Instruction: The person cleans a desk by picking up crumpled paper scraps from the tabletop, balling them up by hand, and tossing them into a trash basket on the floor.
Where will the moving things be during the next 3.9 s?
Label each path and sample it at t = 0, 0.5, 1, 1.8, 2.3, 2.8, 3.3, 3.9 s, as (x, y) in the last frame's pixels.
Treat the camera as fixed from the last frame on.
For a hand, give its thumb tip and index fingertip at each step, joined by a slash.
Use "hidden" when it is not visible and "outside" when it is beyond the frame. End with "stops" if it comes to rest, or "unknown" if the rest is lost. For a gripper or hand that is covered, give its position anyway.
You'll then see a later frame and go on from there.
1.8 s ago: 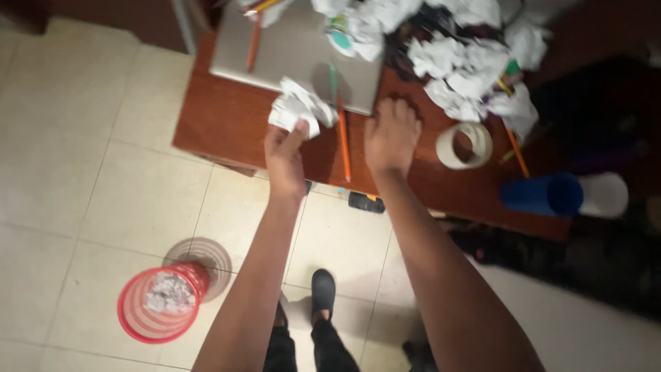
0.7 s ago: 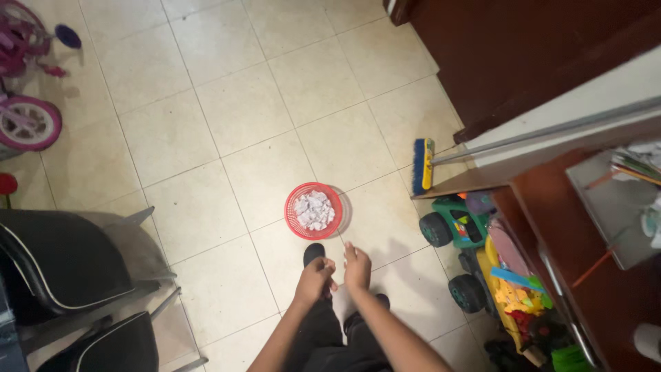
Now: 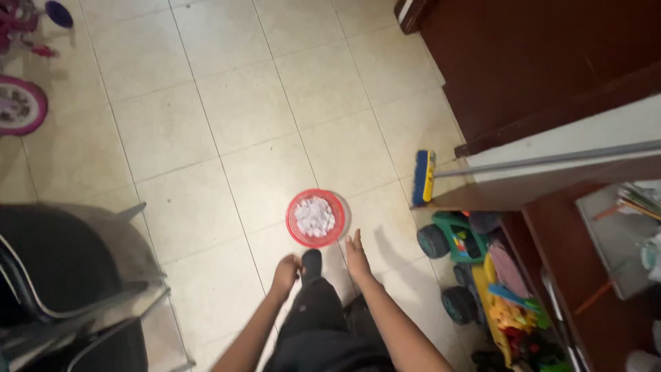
crumpled white paper: (646, 232) (646, 232) (646, 232) (646, 232) (625, 246) (596, 305) (451, 276) (317, 267)
left hand: (298, 256)/(303, 259) (409, 226)/(404, 220) (624, 287)/(617, 293) (654, 324)/outside (652, 327)/outside (642, 331)/outside (530, 331)/(528, 303) (338, 291)/(333, 272)
right hand: (351, 233)/(361, 225) (468, 288)/(450, 281) outside outside outside outside (532, 343)/(572, 327) (363, 278)/(357, 267)

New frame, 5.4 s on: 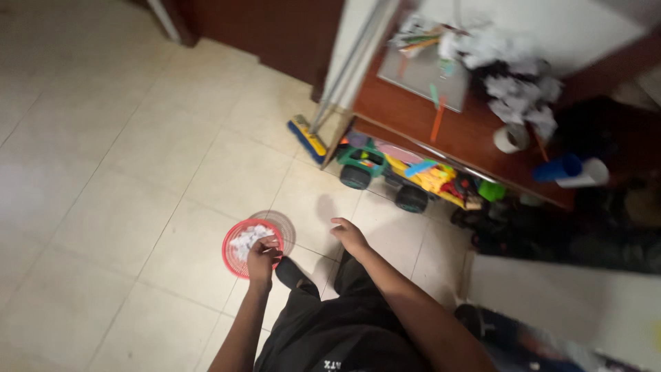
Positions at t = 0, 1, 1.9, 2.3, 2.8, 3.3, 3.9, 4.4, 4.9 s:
crumpled white paper: (412, 27) (412, 27) (412, 27) (418, 15) outside (477, 69) (444, 135) (349, 268) (318, 277)
left hand: (275, 251)/(274, 238) (420, 115)/(434, 105) (449, 88)/(457, 70) (444, 13)/outside (436, 19)/(441, 5) (474, 62)/(497, 43) (447, 133)/(441, 126) (339, 265)/(334, 257) (299, 328)/(300, 316)
right hand: (332, 231)/(331, 222) (496, 108)/(501, 92) (482, 97)/(499, 76) (483, 95)/(499, 72) (482, 95)/(496, 73) (481, 91)/(495, 72) (475, 109)/(486, 91) (344, 277)/(332, 266) (299, 283)/(308, 287)

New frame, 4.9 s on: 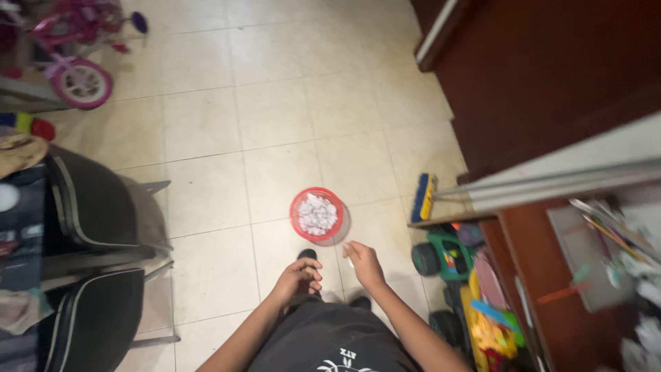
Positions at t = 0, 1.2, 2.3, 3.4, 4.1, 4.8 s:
crumpled white paper: (350, 262) (238, 235) (238, 235) (228, 261) (278, 280) (308, 256)
left hand: (310, 273)/(319, 267) (276, 246)/(285, 239) (201, 274)/(200, 275) (256, 295)/(257, 290) (246, 300)/(249, 298) (253, 314)/(268, 312)
right hand: (347, 246)/(347, 256) (346, 242)/(354, 235) (258, 256)/(256, 251) (237, 256)/(222, 251) (276, 278)/(274, 274) (299, 255)/(305, 249)

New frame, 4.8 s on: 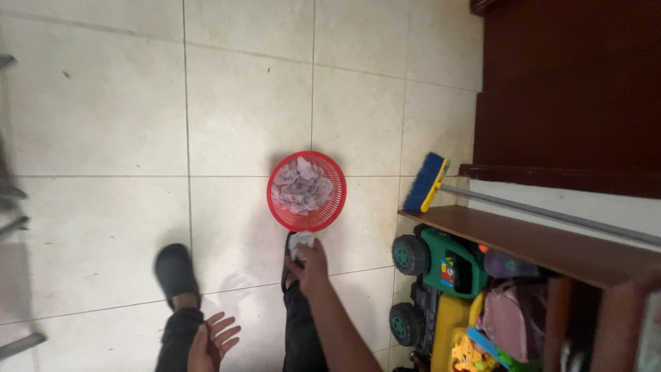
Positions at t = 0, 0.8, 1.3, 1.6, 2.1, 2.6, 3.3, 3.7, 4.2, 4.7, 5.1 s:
crumpled white paper: hidden hidden outside outside outside outside outside (512, 366) (416, 359) (382, 302) hidden
left hand: (199, 319)/(221, 312) (249, 259)/(270, 269) outside outside outside outside outside outside outside (342, 364)/(332, 349) (315, 354)/(308, 342)
right hand: (297, 248)/(304, 237) outside outside outside outside outside outside outside outside (423, 308)/(409, 317) (398, 327)/(396, 297)

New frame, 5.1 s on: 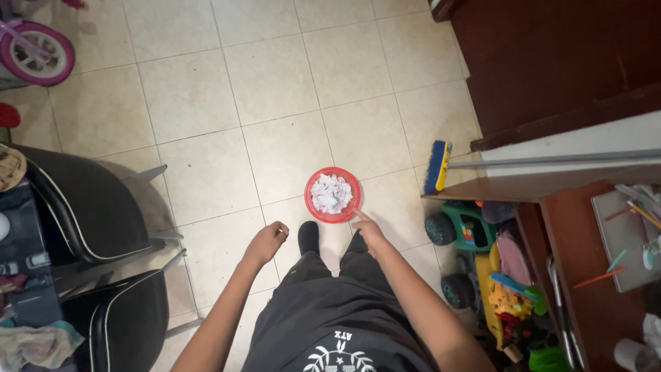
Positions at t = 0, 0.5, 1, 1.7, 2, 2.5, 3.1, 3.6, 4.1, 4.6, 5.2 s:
crumpled white paper: outside outside outside outside outside (623, 311) (606, 265) (437, 217) (339, 215) (309, 173) (302, 224)
left hand: (285, 232)/(285, 231) (308, 215)/(311, 211) (381, 261)/(395, 267) (576, 332)/(593, 345) (625, 328)/(650, 341) (638, 341)/outside outside (500, 237)/(508, 238) (316, 207)/(321, 211) (232, 181)/(241, 182) (225, 220)/(234, 219)
right hand: (355, 222)/(357, 208) (367, 237)/(371, 221) (436, 290)/(450, 283) (588, 322)/(592, 325) (607, 330)/(624, 332) (611, 327)/(633, 334) (610, 318)/(616, 321) (554, 325)/(545, 305) (305, 272)/(312, 247) (268, 189)/(276, 185) (288, 211)/(289, 213)

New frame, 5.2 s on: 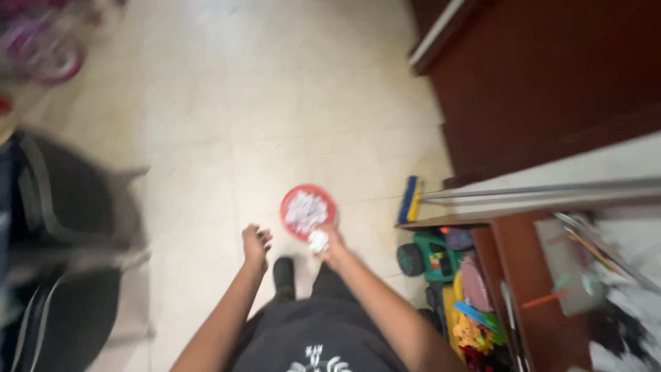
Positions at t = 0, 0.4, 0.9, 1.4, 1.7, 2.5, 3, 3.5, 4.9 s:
crumpled white paper: (318, 241) (323, 222) hidden hidden hidden hidden hidden hidden hidden
crumpled white paper: (634, 365) (634, 365) (634, 365) (634, 365) (634, 365) (634, 365) outside outside (390, 313)
left hand: (252, 227)/(259, 228) (254, 240)/(266, 240) (265, 223)/(275, 226) (331, 243)/(333, 238) (407, 283)/(407, 279) outside outside outside (415, 326)/(420, 295)
right hand: (319, 222)/(318, 224) (352, 221)/(347, 231) (378, 232)/(375, 236) (423, 297)/(418, 294) (498, 366)/(495, 361) outside outside outside (430, 298)/(420, 314)

